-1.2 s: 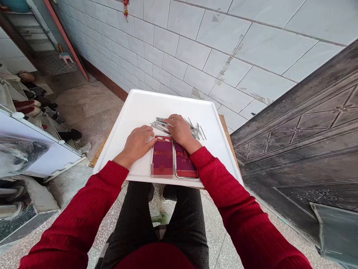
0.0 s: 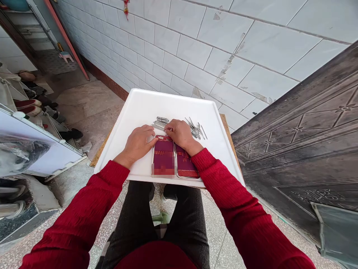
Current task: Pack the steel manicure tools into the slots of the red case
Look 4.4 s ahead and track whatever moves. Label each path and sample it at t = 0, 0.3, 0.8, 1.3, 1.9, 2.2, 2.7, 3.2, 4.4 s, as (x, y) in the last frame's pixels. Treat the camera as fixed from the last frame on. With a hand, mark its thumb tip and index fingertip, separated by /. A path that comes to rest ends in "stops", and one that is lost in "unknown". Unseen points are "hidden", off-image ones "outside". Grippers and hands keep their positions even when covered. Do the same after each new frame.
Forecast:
thin steel manicure pick: hidden hidden hidden hidden (162, 124) (157, 132) (156, 135) (156, 135) (156, 143)
left hand: (156, 138)/(156, 137) (156, 138)/(155, 137) (156, 138)/(155, 137) (156, 138)/(156, 137) (156, 138)/(156, 137) (156, 137)/(156, 138) (156, 137)/(156, 138) (155, 137)/(157, 137) (156, 175)/(153, 159)
right hand: (167, 129)/(165, 132) (169, 127)/(167, 131) (165, 125)/(165, 129) (166, 125)/(166, 126) (163, 130)/(162, 125) (158, 139)/(151, 127) (157, 141)/(152, 129) (157, 140)/(155, 131) (160, 137)/(154, 138)

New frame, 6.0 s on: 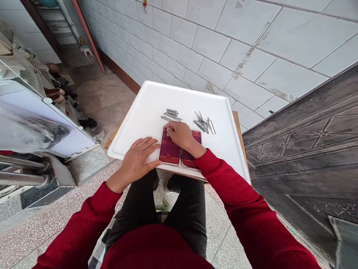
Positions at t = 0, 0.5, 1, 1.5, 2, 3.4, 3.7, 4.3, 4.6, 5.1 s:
right hand: (171, 129)/(164, 130) (170, 130)/(164, 132) (180, 120)/(175, 121) (177, 119)/(176, 121) (174, 120)/(172, 123) (180, 119)/(176, 122) (178, 117)/(176, 121) (177, 117)/(175, 119) (176, 117)/(176, 118) (167, 121)/(167, 114)

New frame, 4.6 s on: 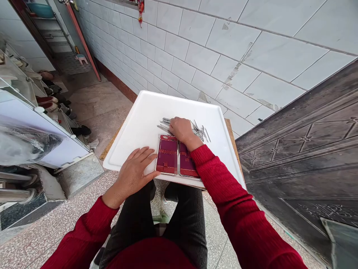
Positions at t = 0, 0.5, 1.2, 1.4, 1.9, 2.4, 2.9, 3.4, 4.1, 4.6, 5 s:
slim steel manicure tool: (164, 128) (164, 123) (164, 141) (164, 140) (162, 142) (162, 145) (162, 148) stops
right hand: (173, 125)/(172, 127) (164, 130)/(164, 123) (160, 136)/(162, 132) (160, 135)/(163, 131) (160, 137)/(162, 134) (164, 136)/(162, 138) (164, 139)/(162, 141) (170, 131)/(166, 133) (176, 130)/(173, 133) (173, 128)/(172, 131) (173, 129)/(172, 130)

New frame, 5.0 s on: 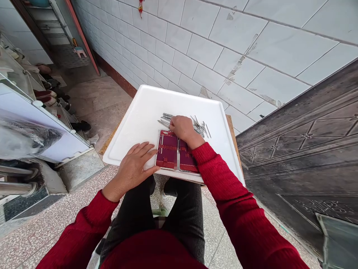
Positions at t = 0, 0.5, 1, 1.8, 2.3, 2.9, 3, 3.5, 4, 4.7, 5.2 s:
slim steel manicure tool: hidden hidden hidden (167, 122) (168, 122) (171, 116) (173, 115) (167, 125) (166, 128) (164, 136) (164, 142)
right hand: (173, 124)/(172, 125) (170, 126)/(169, 128) (172, 125)/(169, 127) (176, 121)/(173, 125) (175, 121)/(174, 123) (174, 121)/(172, 113) (172, 120)/(172, 111) (167, 129)/(164, 115) (165, 130)/(164, 118) (161, 135)/(164, 128) (164, 135)/(165, 136)

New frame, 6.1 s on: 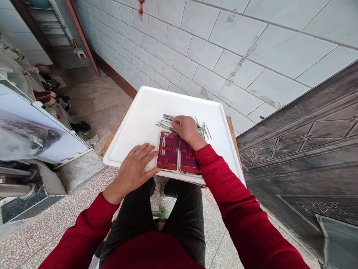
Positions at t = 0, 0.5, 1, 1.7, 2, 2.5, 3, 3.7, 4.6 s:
flat steel manicure tool: hidden hidden (163, 126) (163, 126) (164, 125) (165, 125) (165, 125) (168, 128) (166, 138)
right hand: (176, 125)/(172, 128) (169, 126)/(168, 128) (169, 126)/(169, 129) (173, 126)/(171, 128) (171, 128)/(171, 129) (174, 128)/(172, 130) (174, 128)/(172, 130) (164, 127)/(167, 125) (161, 133)/(162, 130)

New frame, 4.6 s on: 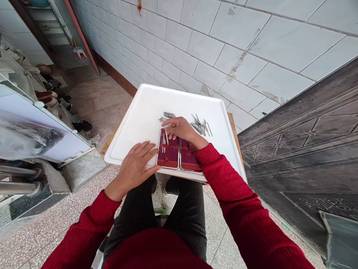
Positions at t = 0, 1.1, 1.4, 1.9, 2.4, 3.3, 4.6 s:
flat steel manicure tool: (167, 136) (167, 138) (167, 141) (167, 142) stops
right hand: (162, 131)/(162, 128) (165, 133)/(167, 130) (167, 135)/(167, 134) (169, 135)/(168, 136) (168, 134)/(167, 136) (168, 134)/(164, 136) (168, 134)/(164, 137)

